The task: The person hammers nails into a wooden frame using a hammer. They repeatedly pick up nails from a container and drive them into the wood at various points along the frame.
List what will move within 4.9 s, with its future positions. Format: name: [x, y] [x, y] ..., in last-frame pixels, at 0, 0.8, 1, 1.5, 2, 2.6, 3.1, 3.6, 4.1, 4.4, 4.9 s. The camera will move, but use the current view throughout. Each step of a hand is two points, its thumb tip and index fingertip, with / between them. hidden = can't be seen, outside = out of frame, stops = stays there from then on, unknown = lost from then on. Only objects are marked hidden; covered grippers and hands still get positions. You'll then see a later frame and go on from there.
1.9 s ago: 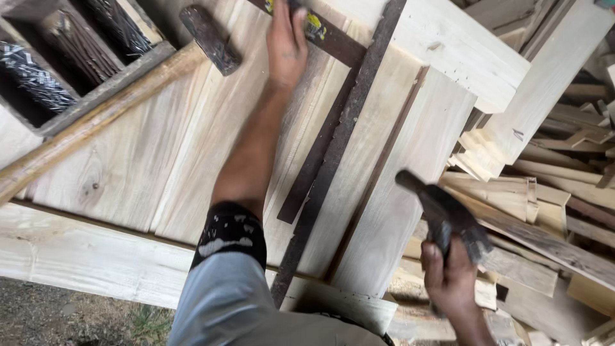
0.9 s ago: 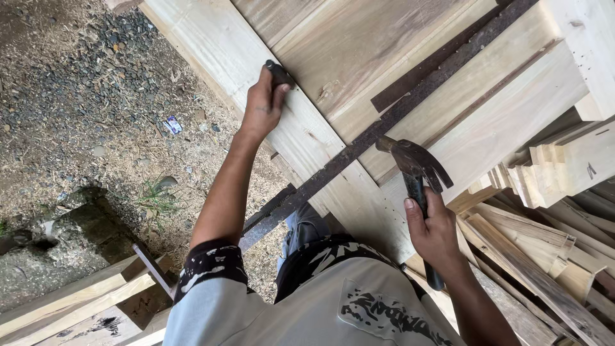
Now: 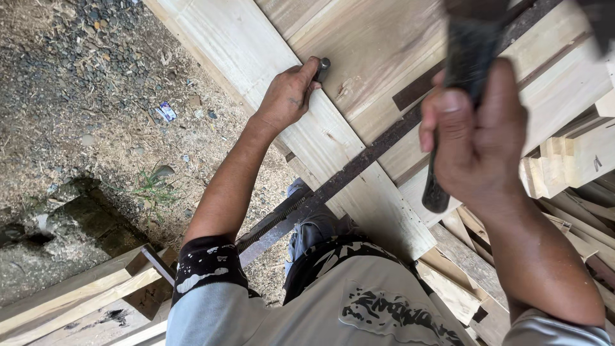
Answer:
black-handled claw hammer: [466, 67] [386, 102] [477, 147] [456, 197] [478, 165] [509, 179] [480, 234] [455, 256] [443, 252] [466, 249] [453, 236]
dark metal nail punch: [321, 70] [316, 72] [308, 70] [362, 128] [365, 129] [369, 131] [350, 127] [403, 167] [403, 171] [407, 178] [403, 180]
left hand: [319, 82]/[318, 69] [318, 78]/[317, 64] [316, 84]/[314, 73] [365, 139]/[358, 131] [364, 140]/[363, 129] [361, 139]/[366, 129] [356, 134]/[356, 126] [398, 182]/[398, 172] [394, 178]/[402, 172] [397, 181]/[405, 178] [395, 180]/[408, 176]
right hand: [446, 96]/[447, 92] [382, 107]/[395, 106] [465, 159]/[459, 164] [445, 200]/[445, 205] [465, 185]/[468, 180] [470, 198]/[477, 189] [472, 235]/[464, 236] [450, 257]/[444, 262] [438, 255]/[436, 257] [462, 254]/[456, 255] [450, 240]/[447, 242]

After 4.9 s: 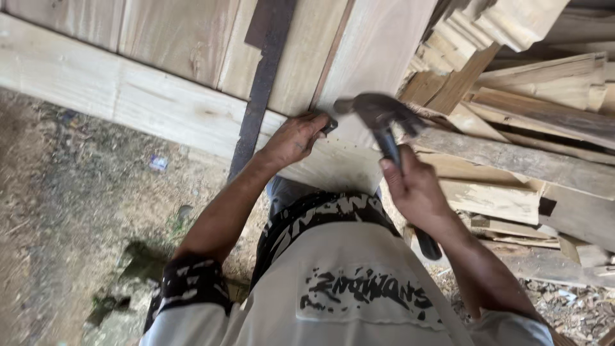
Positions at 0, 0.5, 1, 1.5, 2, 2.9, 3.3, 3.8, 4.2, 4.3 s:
black-handled claw hammer: [390, 154] [406, 154] [445, 171] [546, 174] [492, 157] [427, 183] [423, 180] [410, 173] [554, 212] [390, 186]
dark metal nail punch: [328, 127] [326, 122] [335, 126] [337, 127] [340, 128] [336, 129] [338, 130] [342, 138] [343, 135] [341, 141]
left hand: [319, 132]/[329, 119] [320, 129]/[331, 125] [330, 136]/[331, 127] [331, 135]/[333, 127] [330, 136]/[337, 126] [333, 139]/[332, 129] [334, 139]/[336, 131] [332, 145]/[339, 137] [333, 143]/[341, 133] [335, 148]/[346, 136]
right hand: [385, 160]/[391, 163] [398, 163]/[399, 169] [434, 183]/[428, 187] [509, 202]/[493, 190] [458, 185]/[450, 182] [418, 192]/[419, 199] [415, 192]/[415, 198] [392, 182]/[400, 183] [460, 202]/[449, 198] [378, 190]/[386, 187]

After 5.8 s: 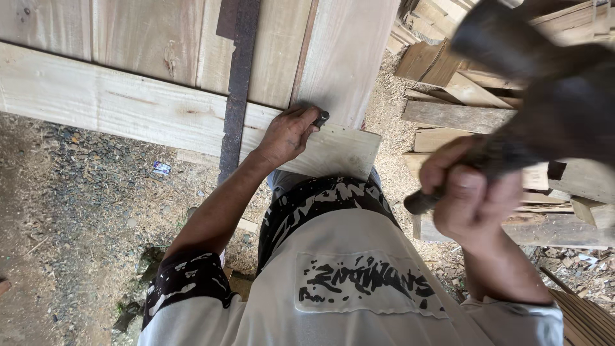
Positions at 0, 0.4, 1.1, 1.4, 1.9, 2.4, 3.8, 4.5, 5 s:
black-handled claw hammer: [509, 149] [517, 165] [475, 170] [473, 163] [469, 151] [489, 53] outside outside outside
dark metal nail punch: [321, 119] [323, 121] [267, 115] [315, 159] [333, 118] outside outside outside outside
left hand: [315, 127]/[316, 118] [315, 127]/[321, 118] [280, 121]/[269, 104] [328, 163]/[320, 160] [342, 121]/[341, 116] outside outside outside outside
right hand: [432, 165]/[429, 164] [475, 191]/[461, 177] [463, 162]/[468, 172] [445, 205]/[452, 218] [459, 151]/[465, 160] [475, 72]/[485, 77] outside outside outside

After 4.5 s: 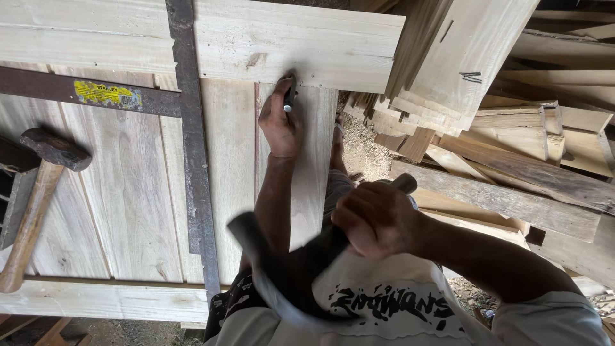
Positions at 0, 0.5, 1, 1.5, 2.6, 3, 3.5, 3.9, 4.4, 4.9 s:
black-handled claw hammer: [327, 248] [340, 227] [345, 215] [337, 206] [335, 146] [339, 148] [372, 201] [386, 193] [385, 194] [376, 195]
dark metal nail punch: [288, 97] [291, 96] [263, 90] [273, 85] [283, 84] [288, 83] [278, 80] [280, 85] [283, 70] [301, 63]
left hand: [284, 103]/[288, 81] [281, 104]/[286, 79] [272, 90]/[267, 80] [279, 84]/[273, 73] [281, 90]/[281, 75] [289, 88]/[285, 72] [284, 80]/[277, 66] [286, 88]/[282, 74] [292, 73]/[289, 57] [306, 65]/[303, 50]
right hand: [338, 223]/[344, 213] [344, 193]/[349, 181] [349, 220]/[348, 203] [336, 214]/[343, 194] [326, 151]/[339, 145] [333, 151]/[344, 149] [372, 210]/[372, 193] [382, 201]/[385, 191] [382, 204]/[385, 189] [372, 206]/[376, 191]

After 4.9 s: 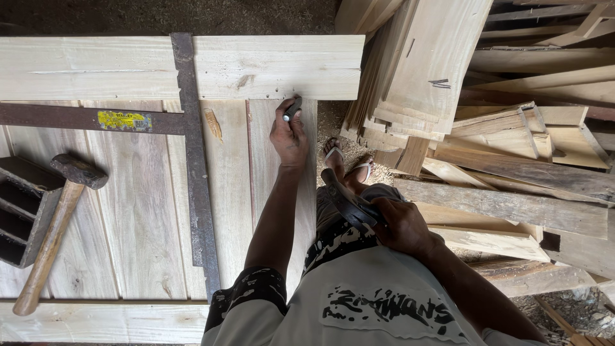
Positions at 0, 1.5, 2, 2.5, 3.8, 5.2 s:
black-handled claw hammer: [370, 210] [332, 185] [322, 194] [330, 195] [322, 235] [339, 199]
dark metal nail punch: [292, 110] [299, 118] [297, 116] [286, 112] [300, 101] [290, 95]
left hand: [296, 110]/[293, 100] [295, 117]/[296, 100] [292, 123]/[296, 102] [291, 110]/[289, 100] [296, 106]/[295, 87] [293, 95]/[289, 84]
right hand: [368, 220]/[369, 205] [325, 183]/[334, 169] [321, 205]/[332, 192] [325, 207]/[330, 183] [334, 209]/[338, 196] [336, 209]/[338, 186]

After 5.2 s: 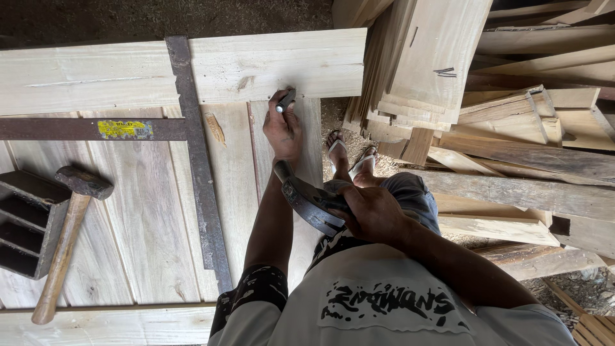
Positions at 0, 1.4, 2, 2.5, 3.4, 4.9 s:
black-handled claw hammer: [336, 205] [333, 228] [346, 199] [335, 197] [334, 146] [429, 194]
dark metal nail punch: [285, 101] [294, 107] [268, 101] [279, 99] [290, 97] [266, 195]
left hand: [288, 101]/[284, 90] [290, 111]/[289, 91] [275, 104]/[272, 96] [283, 99]/[279, 89] [291, 106]/[286, 90] [274, 192]/[272, 188]
right hand: [333, 214]/[335, 191] [330, 192]/[337, 183] [345, 207]/[346, 186] [334, 206]/[340, 164] [323, 164]/[336, 158] [432, 203]/[434, 195]

